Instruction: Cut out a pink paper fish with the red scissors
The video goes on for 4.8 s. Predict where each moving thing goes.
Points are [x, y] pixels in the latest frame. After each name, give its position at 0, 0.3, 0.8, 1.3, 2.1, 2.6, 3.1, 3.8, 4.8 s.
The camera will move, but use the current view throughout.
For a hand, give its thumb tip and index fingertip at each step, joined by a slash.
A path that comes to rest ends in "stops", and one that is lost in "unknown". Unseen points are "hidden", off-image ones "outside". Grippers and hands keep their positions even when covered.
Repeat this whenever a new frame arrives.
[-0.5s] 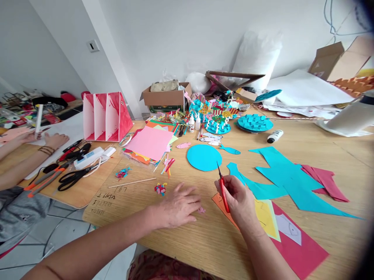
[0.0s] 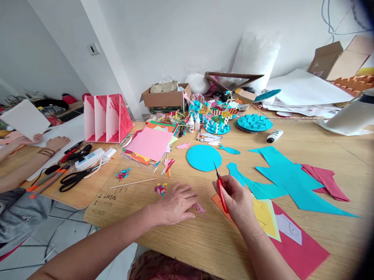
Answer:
small pink paper scraps: [199, 208] [200, 208] [199, 207] [202, 210] [202, 213] [200, 209] [199, 209] [202, 211] [206, 213]
left hand: [197, 217]/[202, 203] [198, 220]/[202, 203] [204, 221]/[196, 204] [201, 211]/[201, 211] [197, 205]/[199, 210] [199, 206]/[200, 207] [195, 210]/[194, 206] [196, 205]/[197, 209] [206, 212]/[210, 213]

